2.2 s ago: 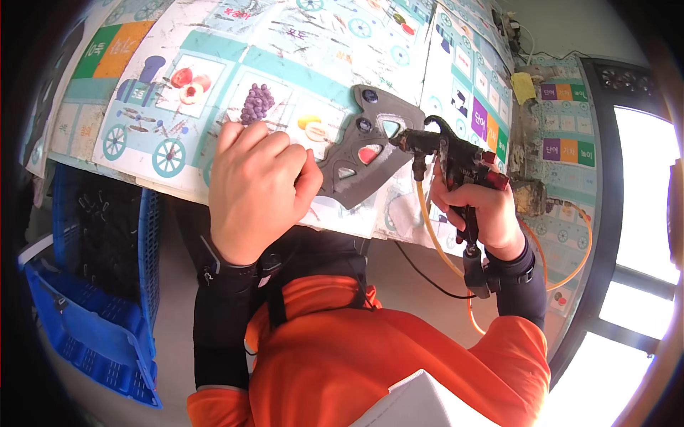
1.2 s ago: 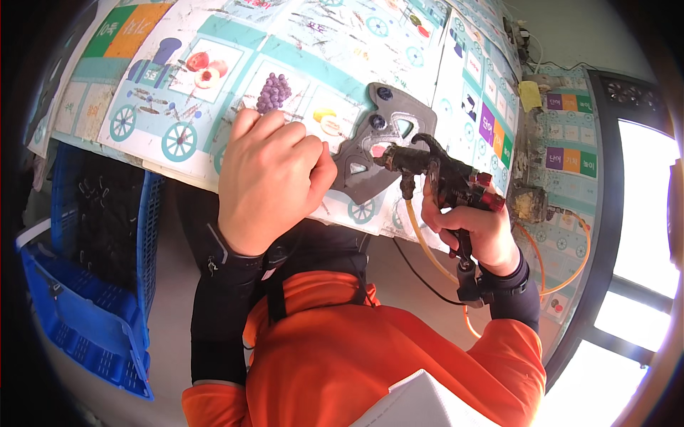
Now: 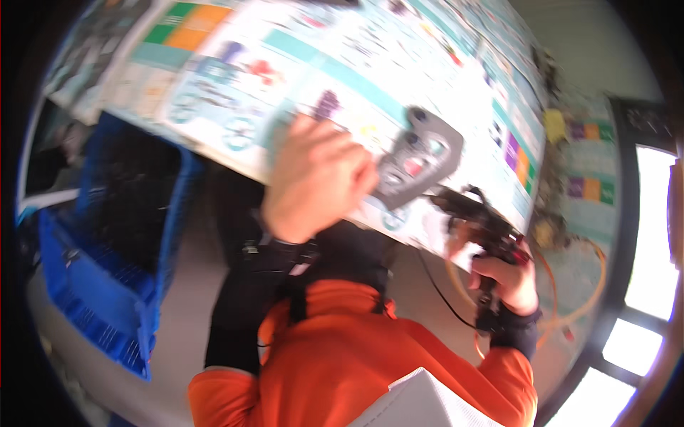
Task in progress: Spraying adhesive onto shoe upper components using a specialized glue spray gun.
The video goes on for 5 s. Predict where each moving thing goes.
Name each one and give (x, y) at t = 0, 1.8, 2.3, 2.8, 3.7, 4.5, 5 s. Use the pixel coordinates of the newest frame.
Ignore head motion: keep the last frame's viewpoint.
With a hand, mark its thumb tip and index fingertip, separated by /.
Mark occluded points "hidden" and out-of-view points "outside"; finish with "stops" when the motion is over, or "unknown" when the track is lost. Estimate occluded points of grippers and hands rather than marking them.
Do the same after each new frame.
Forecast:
black glue spray gun: (481, 222) (496, 187) (496, 187) (496, 191) (495, 201) (466, 202) (473, 203)
gray shoe upper piece with cutouts: hidden outside (445, 96) (440, 161) (430, 153) (424, 150) (425, 150)
left hand: (368, 164)/(352, 172) (322, 3)/outside (444, 159)/(438, 143) (374, 128)/(364, 133) (364, 161)/(376, 151) stops
right hand: (478, 265)/(472, 225) (472, 243)/(480, 231) (493, 240)/(497, 204) (496, 184)/(501, 161) (498, 252)/(475, 216) (452, 231)/(449, 220) (461, 237)/(454, 216)

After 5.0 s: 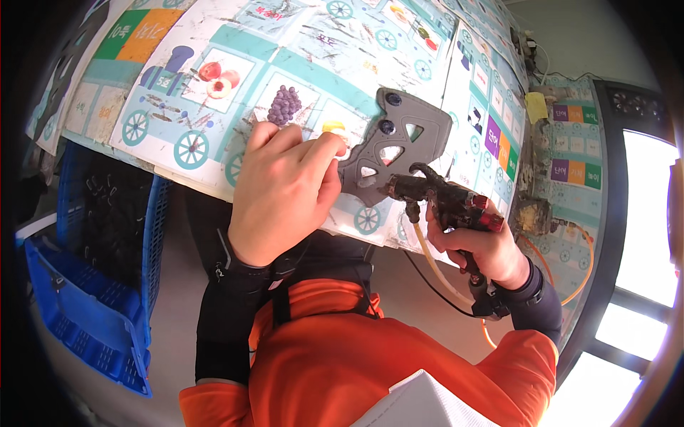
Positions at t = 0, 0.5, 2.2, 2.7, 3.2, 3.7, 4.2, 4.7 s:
black glue spray gun: (451, 201) (466, 192) (474, 151) (476, 176) (461, 174) (457, 190) (451, 189) (456, 210)
right hand: (439, 238)/(431, 215) (457, 227)/(448, 207) (463, 180)/(456, 167) (464, 205)/(457, 193) (450, 207)/(441, 190) (450, 230)/(438, 207) (443, 227)/(433, 206) (444, 245)/(432, 221)

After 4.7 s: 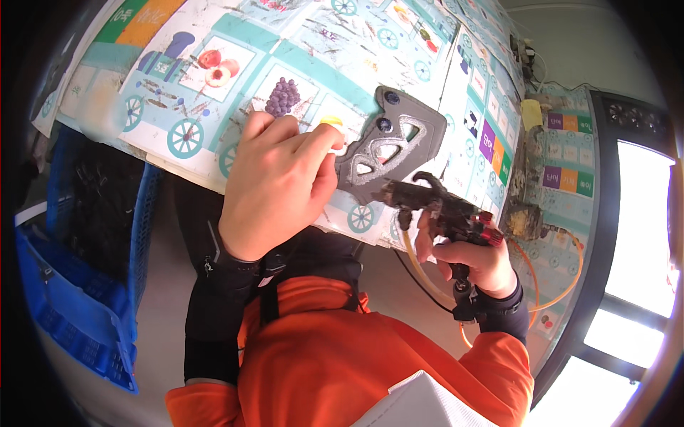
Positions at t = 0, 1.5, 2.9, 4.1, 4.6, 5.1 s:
black glue spray gun: (451, 211) (476, 180) stops
gray shoe upper piece with cutouts: (390, 145) outside outside hidden hidden hidden
right hand: (438, 246)/(427, 221) (444, 231)/(447, 222) (451, 230)/(446, 225) (445, 226)/(444, 220) (440, 231)/(442, 225) (463, 236)/(468, 227)

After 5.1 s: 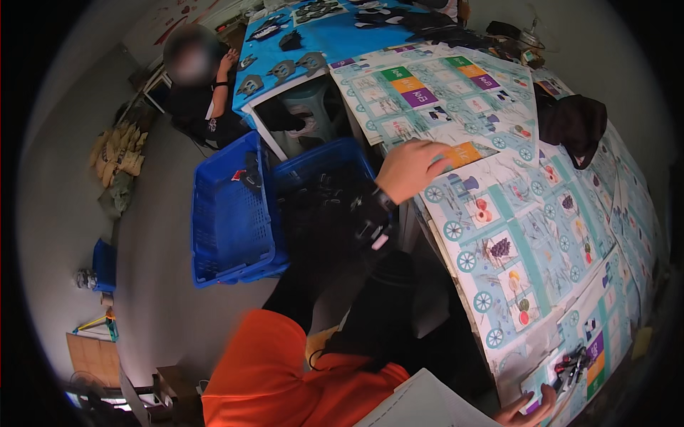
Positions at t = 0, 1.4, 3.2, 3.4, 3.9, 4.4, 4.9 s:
left hand: (441, 161)/(440, 155) (312, 240)/(306, 232) (338, 240)/(332, 239) (333, 245)/(329, 244) (348, 239)/(343, 247) stops
right hand: (539, 386)/(546, 385) (401, 349)/(352, 358) (426, 241)/(423, 232) (465, 259)/(461, 251) (478, 261)/(475, 258) (476, 265)/(474, 262) (466, 276)/(507, 250)

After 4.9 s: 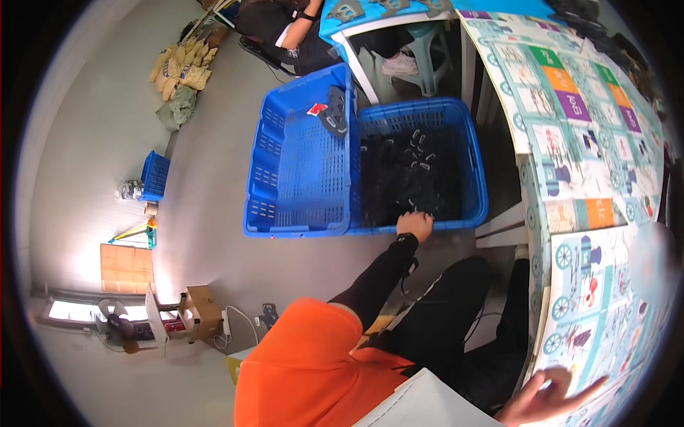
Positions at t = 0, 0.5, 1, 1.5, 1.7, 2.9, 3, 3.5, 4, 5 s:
right hand: (548, 380)/(588, 367) (599, 378)/(571, 331) unknown

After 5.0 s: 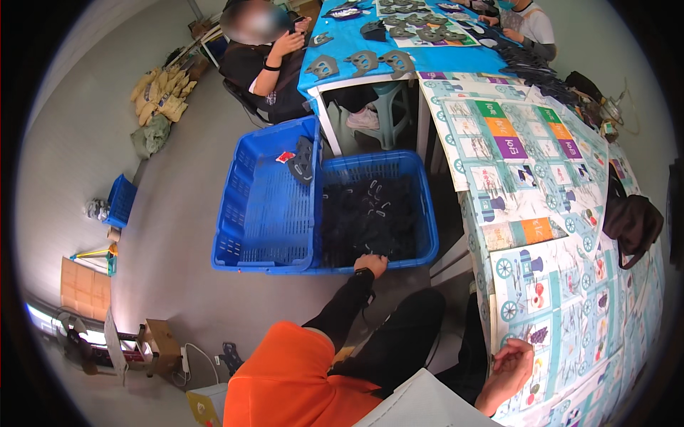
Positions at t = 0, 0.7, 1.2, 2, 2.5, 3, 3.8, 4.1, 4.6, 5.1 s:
left hand: (384, 256)/(377, 261) (383, 256)/(377, 261) (383, 256)/(377, 261) (383, 256)/(377, 261) (383, 255)/(377, 261) (383, 256)/(377, 261) (383, 255)/(378, 261) (384, 257)/(378, 260) (390, 287)/(382, 255) (390, 286)/(382, 252)

